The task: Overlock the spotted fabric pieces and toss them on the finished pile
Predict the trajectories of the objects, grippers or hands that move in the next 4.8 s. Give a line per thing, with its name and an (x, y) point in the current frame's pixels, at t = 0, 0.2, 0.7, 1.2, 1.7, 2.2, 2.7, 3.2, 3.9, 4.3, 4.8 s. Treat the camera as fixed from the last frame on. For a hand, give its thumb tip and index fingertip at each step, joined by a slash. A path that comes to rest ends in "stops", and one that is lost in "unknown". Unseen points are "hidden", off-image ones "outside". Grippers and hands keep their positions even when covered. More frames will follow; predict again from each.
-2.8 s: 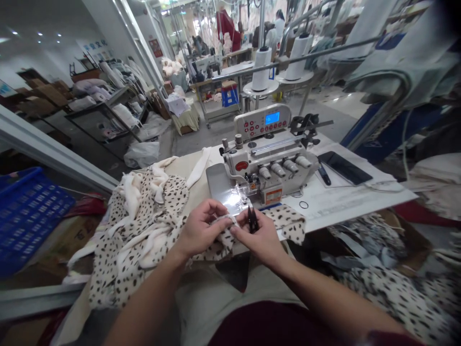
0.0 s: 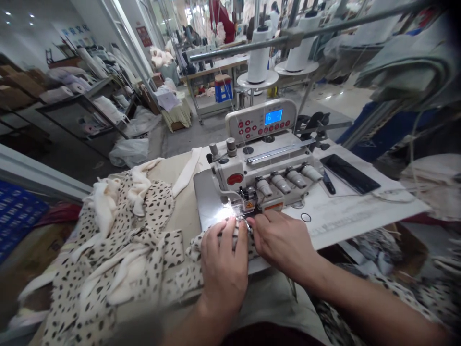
cream fabric piece with black spots: (243, 240) (253, 244) (256, 241) (232, 257) (242, 245) (242, 280) (209, 232) (226, 243) (210, 263) (207, 257) (221, 256)
black thread snips: hidden (260, 230) (273, 257) (279, 254) (286, 252) (294, 248) (290, 267) (295, 307) (247, 266) (225, 248) (254, 267)
left hand: (241, 238)/(245, 224) (242, 243)/(238, 222) (231, 237)/(230, 225) (201, 217)/(203, 208) (244, 272)/(248, 262) (233, 260)/(229, 236) (167, 183)/(167, 169) (215, 202)/(213, 190) (195, 207)/(207, 206) (194, 202)/(198, 207) (195, 190)/(204, 188)
right hand: (255, 221)/(262, 230) (265, 231)/(272, 245) (280, 261)/(285, 275) (246, 266)/(251, 279) (243, 254)/(240, 245) (272, 248)/(270, 245) (271, 273)/(271, 273) (275, 299)/(274, 292) (224, 284)/(232, 278) (205, 259)/(209, 240) (236, 283)/(240, 270)

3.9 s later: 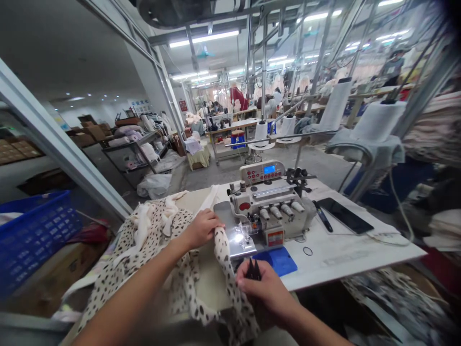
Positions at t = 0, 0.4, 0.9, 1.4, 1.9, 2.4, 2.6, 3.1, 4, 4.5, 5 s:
cream fabric piece with black spots: (226, 269) (225, 262) (234, 267) (238, 285) (249, 282) (250, 285) (250, 281) (243, 245) (239, 236) (236, 233) (235, 237)
black thread snips: (254, 271) (238, 257) (261, 281) (253, 269) (266, 267) stops
left hand: (217, 227)/(225, 227) (218, 219)/(221, 223) (218, 213)/(224, 212) (231, 261)/(242, 253) (245, 263)/(252, 249) (250, 265)/(256, 254) (251, 265)/(258, 254) (253, 264)/(260, 255) (251, 265)/(257, 255) stops
right hand: (237, 279)/(242, 281) (223, 263)/(226, 251) (245, 291)/(249, 285) (239, 272)/(242, 276) (253, 263)/(249, 267) (254, 259)/(249, 265) stops

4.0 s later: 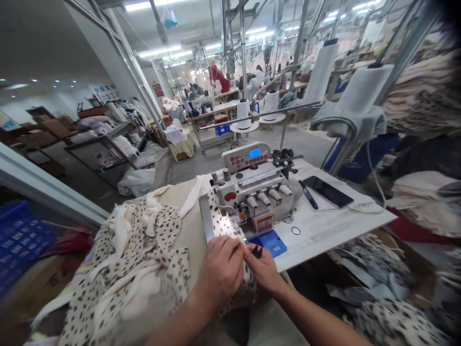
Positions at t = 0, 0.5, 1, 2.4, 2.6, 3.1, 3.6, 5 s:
cream fabric piece with black spots: (227, 229) (223, 226) (223, 231) (228, 257) (225, 233) (225, 230) (216, 225) (226, 234)
left hand: (241, 258)/(246, 246) (240, 258)/(247, 247) (240, 257)/(246, 246) (226, 234)/(232, 228) (233, 252)/(242, 247) (233, 253)/(240, 248) (235, 252)/(241, 247) outside/(273, 334)
right hand: (244, 250)/(240, 255) (243, 250)/(239, 256) (243, 250)/(240, 256) (235, 255)/(235, 257) (235, 255)/(236, 259) (235, 254)/(237, 260) (237, 254)/(240, 259) (242, 256)/(244, 259)

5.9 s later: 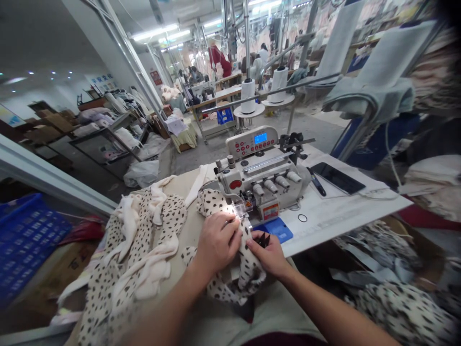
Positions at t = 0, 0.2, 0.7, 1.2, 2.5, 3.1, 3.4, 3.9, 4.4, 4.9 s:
cream fabric piece with black spots: (241, 245) (244, 252) (246, 244) (240, 238) (231, 234) (231, 231) (231, 232) (231, 234) (228, 228) (221, 214)
left hand: (238, 232)/(242, 225) (242, 235)/(245, 228) (239, 246)/(244, 237) (243, 258)/(231, 255) (219, 276)/(216, 264) (244, 276)/(237, 264) (242, 258)/(240, 254) (249, 271)/(242, 256) (237, 259)/(240, 254) (244, 244)/(249, 233)
right hand: (247, 241)/(246, 242) (249, 238)/(248, 241) (250, 241)/(249, 241) (250, 255)/(248, 253) (248, 241)/(246, 242) (250, 247)/(247, 247) (252, 253)/(245, 245) (256, 254)/(256, 248) (248, 237)/(246, 244) (249, 235)/(247, 241)

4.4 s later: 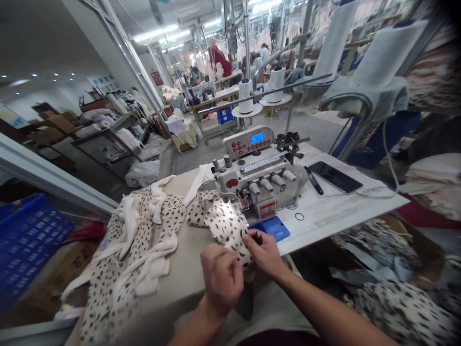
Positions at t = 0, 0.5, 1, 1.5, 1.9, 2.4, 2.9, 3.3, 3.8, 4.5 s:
cream fabric piece with black spots: (225, 226) (219, 212) (218, 208) (219, 207) (218, 207) (210, 203) (205, 200) (205, 197) (205, 196) (203, 231)
black thread snips: (257, 238) (260, 236) (261, 235) (261, 235) (261, 235) (260, 235) (261, 235) (259, 234) (263, 237) (236, 249)
left hand: (233, 256)/(236, 250) (240, 241)/(245, 230) (243, 243)/(248, 231) (244, 242)/(250, 232) (244, 242)/(249, 232) (244, 242)/(249, 231) (238, 235)/(243, 224) (230, 216)/(230, 209) (219, 216)/(221, 210) (222, 262)/(218, 272)
right hand: (244, 235)/(243, 242) (246, 233)/(243, 239) (247, 232)/(244, 238) (247, 232)/(245, 238) (247, 232)/(245, 238) (247, 232)/(245, 239) (247, 228)/(247, 240) (262, 231)/(256, 229) (265, 235)/(258, 232) (233, 256)/(224, 248)

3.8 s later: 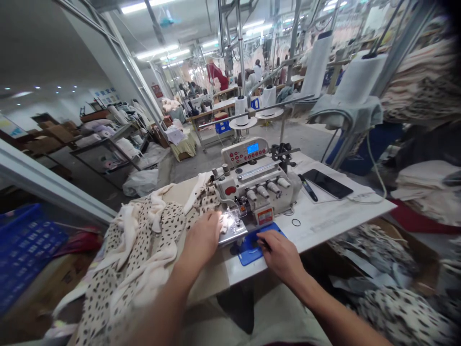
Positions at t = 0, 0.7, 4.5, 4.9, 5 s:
cream fabric piece with black spots: (205, 204) (204, 236) outside outside outside
black thread snips: (261, 243) (236, 255) hidden hidden outside
left hand: (219, 223)/(220, 217) (222, 269)/(218, 279) (443, 333)/(444, 324) (408, 328)/(396, 309) (376, 338)/(369, 324)
right hand: (264, 241)/(256, 239) (233, 263)/(224, 255) unknown

